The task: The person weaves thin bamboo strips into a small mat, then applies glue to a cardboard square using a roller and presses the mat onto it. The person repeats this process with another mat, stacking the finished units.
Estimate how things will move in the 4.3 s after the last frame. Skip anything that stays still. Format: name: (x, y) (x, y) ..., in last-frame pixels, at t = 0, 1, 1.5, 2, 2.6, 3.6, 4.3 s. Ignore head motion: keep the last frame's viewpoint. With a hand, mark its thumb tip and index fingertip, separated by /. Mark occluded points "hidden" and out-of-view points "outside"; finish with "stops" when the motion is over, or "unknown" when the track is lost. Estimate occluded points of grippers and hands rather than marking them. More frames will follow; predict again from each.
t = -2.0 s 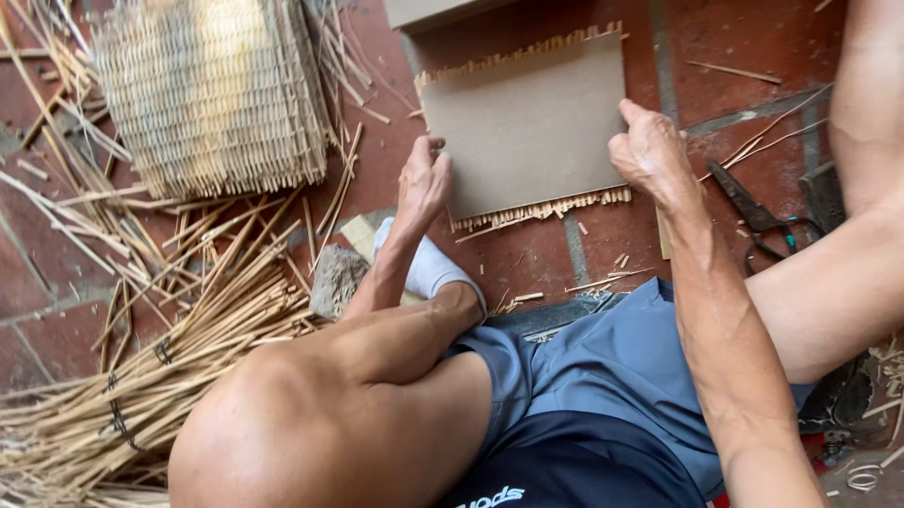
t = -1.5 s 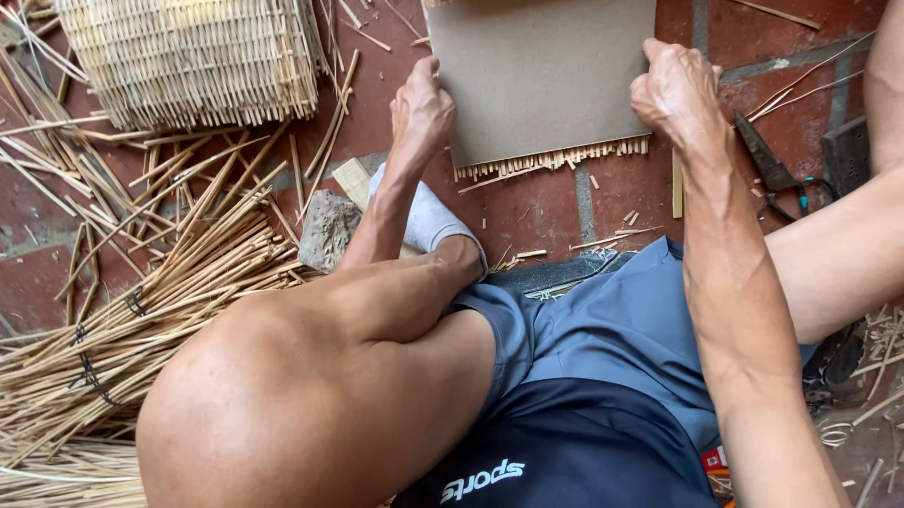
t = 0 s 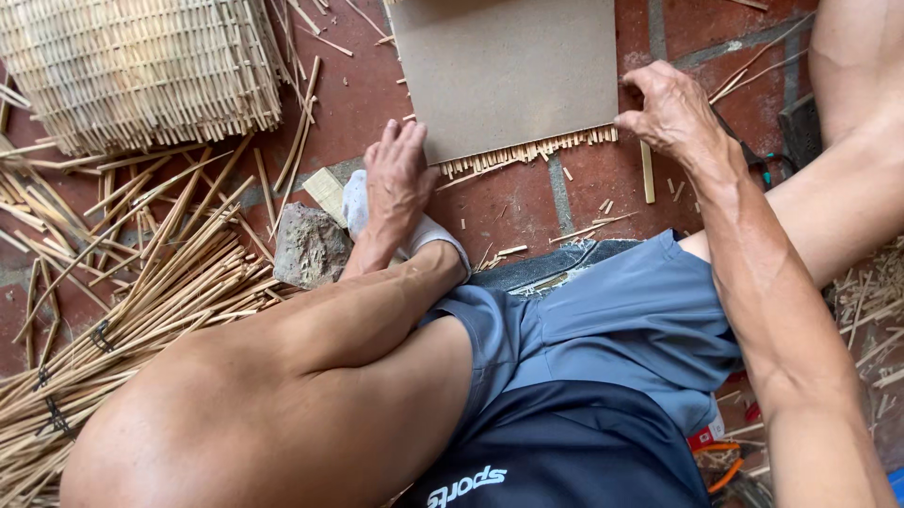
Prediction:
woven bamboo mat with cardboard backing: (506, 68) (510, 58) (513, 51) (518, 49) (511, 53) (536, 218) (569, 145)
left hand: (432, 166)/(418, 121) (434, 169)/(426, 134) (437, 161)/(431, 133) (442, 155)/(435, 132) (430, 121)/(423, 94) (336, 107)/(405, 105) (397, 151)/(398, 114)
right hand: (619, 116)/(628, 77) (619, 119)/(624, 87) (619, 113)/(620, 79) (624, 109)/(623, 80) (618, 36)/(630, 18) (663, 275)/(636, 272) (725, 214)/(732, 200)

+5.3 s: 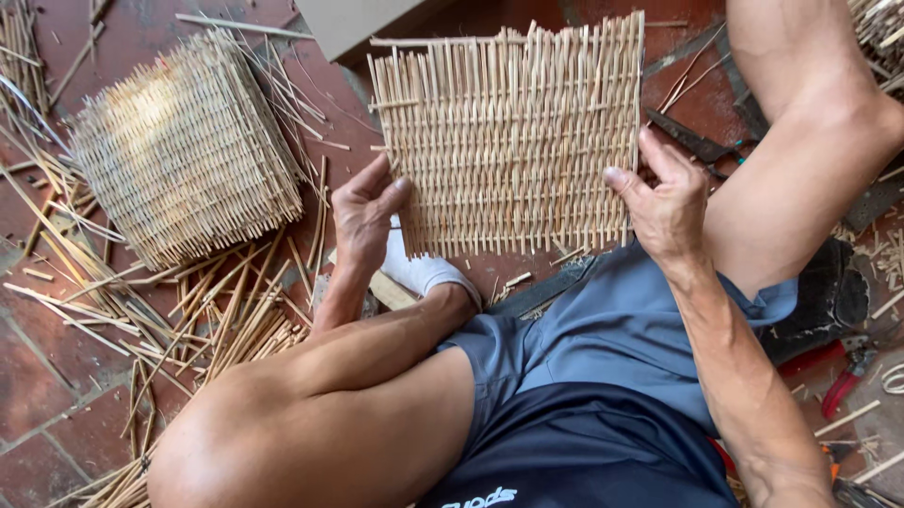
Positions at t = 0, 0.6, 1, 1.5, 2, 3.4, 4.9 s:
woven bamboo mat with cardboard backing: (511, 141) (497, 148) (495, 140) (495, 140) (495, 139) outside outside
left hand: (405, 181)/(395, 151) (419, 183)/(412, 164) (421, 173)/(417, 163) (420, 174)/(409, 163) (417, 176)/(407, 165) outside outside
right hand: (610, 172)/(628, 131) (580, 156)/(585, 131) (563, 144)/(588, 118) (575, 135)/(591, 123) (574, 132)/(586, 122) outside outside

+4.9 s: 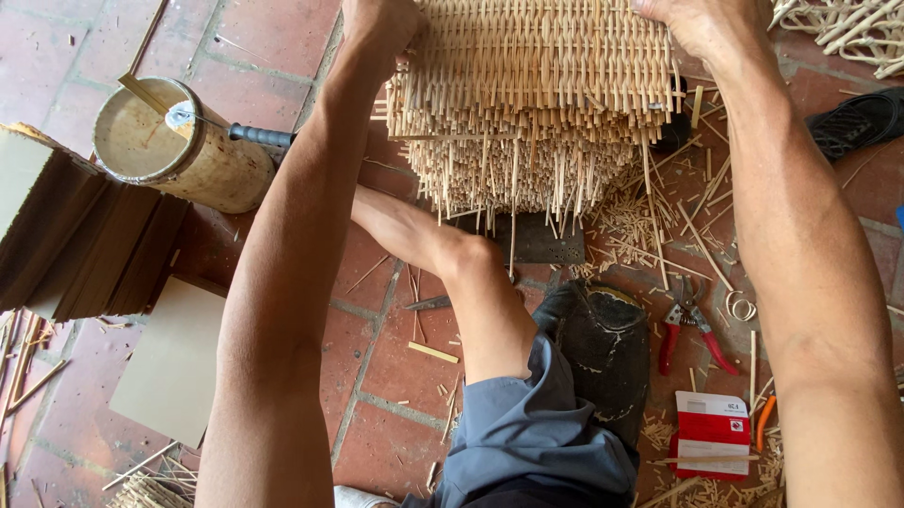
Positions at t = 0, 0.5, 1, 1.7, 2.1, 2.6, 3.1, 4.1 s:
left hand: (416, 25)/(414, 19) (421, 53)/(406, 17) (434, 19)/outside (552, 50)/outside (558, 49)/outside (570, 54)/outside (570, 48)/outside outside
right hand: (640, 11)/(673, 1) (657, 85)/(681, 23) (661, 0)/outside (561, 39)/(560, 2) (555, 18)/outside outside outside (751, 55)/(709, 47)

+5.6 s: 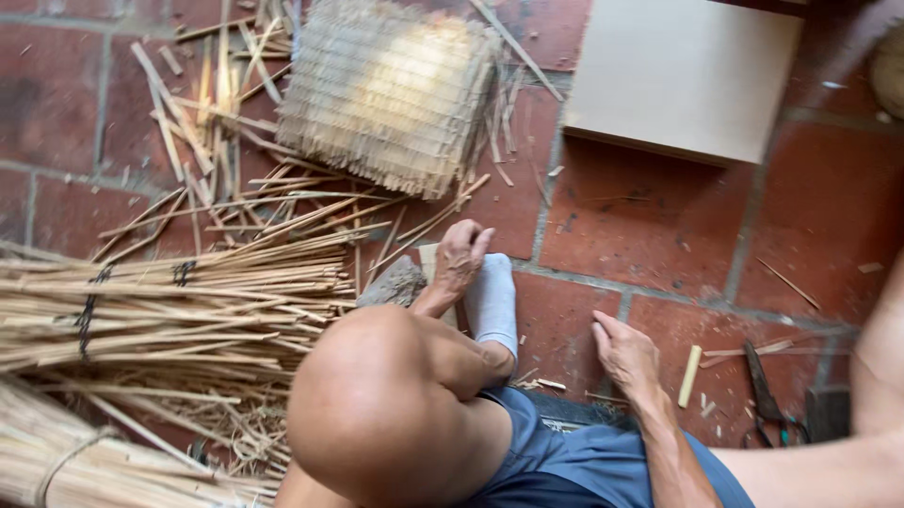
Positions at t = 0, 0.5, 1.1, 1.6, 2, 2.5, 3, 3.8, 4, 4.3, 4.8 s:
woven bamboo mat: (384, 96) (400, 105) (441, 83) (609, 258) (591, 259) (600, 278) (599, 284) (606, 292) stops
short flat bamboo stick: (689, 375) (689, 375) (689, 375) (689, 375) (664, 354) (735, 295) (694, 258) (682, 238) (678, 236) (674, 238) (672, 212)
left hand: (485, 227)/(477, 233) (293, 76)/(283, 61) (376, 76)/(385, 55) (514, 244)/(542, 246) (546, 281)/(564, 254) (605, 349)/(634, 294) (605, 359)/(639, 304) (602, 369)/(646, 317) (606, 364)/(647, 311) stops
right hand: (594, 327)/(598, 308) (608, 330)/(613, 316) (610, 299)/(592, 297) (691, 299)/(696, 269) (665, 378)/(675, 385) (737, 291)/(730, 292) (707, 251)/(702, 248) (706, 230)/(699, 228) (694, 232)/(689, 223) (690, 233)/(687, 221) (690, 203)/(682, 200)

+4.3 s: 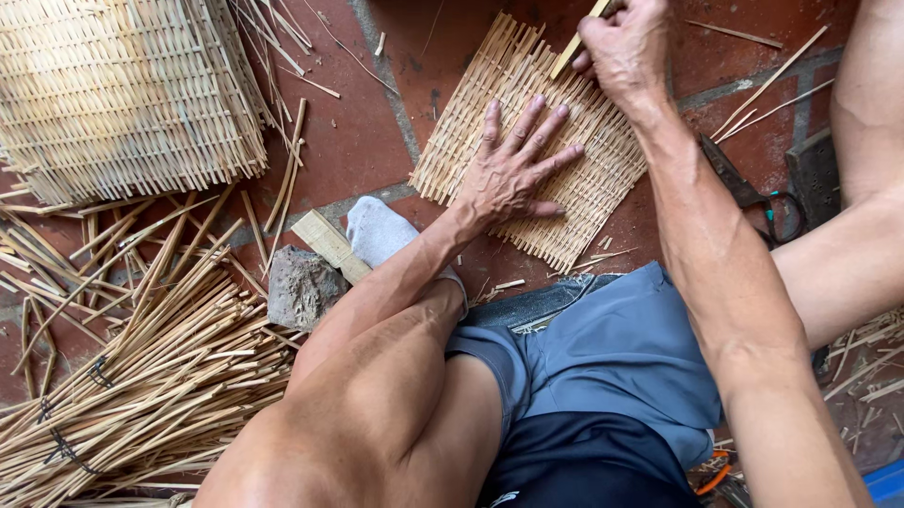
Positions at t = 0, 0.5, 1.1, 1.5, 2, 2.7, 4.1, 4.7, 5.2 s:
woven bamboo mat: (534, 143) (534, 143) (536, 140) (533, 146) (528, 148) (518, 137) (516, 123) (518, 130) (520, 129)
short flat bamboo stick: (579, 40) (555, 13) (544, 10) (635, 23) (585, 27) (666, 36) (609, 209) (572, 198) (539, 231)
left hand: (565, 220)/(586, 142) (564, 218)/(587, 142) (565, 217)/(589, 143) (569, 214)/(581, 139) (565, 216)/(580, 146) (573, 203)/(585, 132) (578, 145)/(589, 89) (559, 159)/(568, 103) (538, 172)/(543, 114)
right hand: (600, 16)/outside outside outside outside (593, 8)/(587, 6) (686, 10)/(672, 8) (608, 215)/(617, 225) (580, 206)/(585, 217) (549, 234)/(558, 241)

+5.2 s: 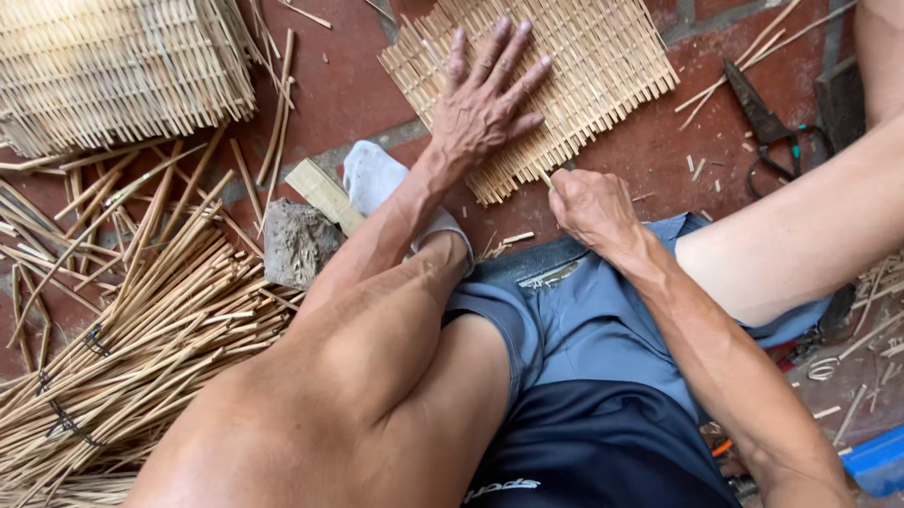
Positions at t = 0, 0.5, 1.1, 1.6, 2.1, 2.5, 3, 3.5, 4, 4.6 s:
woven bamboo mat: (525, 73) (531, 76) (533, 76) (520, 74) (539, 69) (548, 73) (540, 75) (528, 81) (539, 89) (541, 86)
short flat bamboo stick: (548, 181) (541, 185) (514, 184) (634, 119) (692, 146) (712, 111) stops
thin bamboo strip: hidden hidden hidden hidden hidden hidden (465, 35) outside outside outside
left hand: (545, 120)/(550, 56) (552, 114)/(555, 51) (548, 111)/(554, 50) (571, 117)/(585, 53) (572, 152)/(592, 85) (563, 147)/(570, 88) (561, 156)/(564, 102) (518, 134)/(523, 98) (463, 56)/outside (440, 43)/outside
right hand: (557, 187)/(567, 194) (548, 194)/(560, 199) (514, 204)/(522, 207) (640, 130)/(648, 146) (691, 139)/(694, 131) (546, 27)/(554, 51) outside/(462, 15) outside (462, 5)/(465, 12) outside

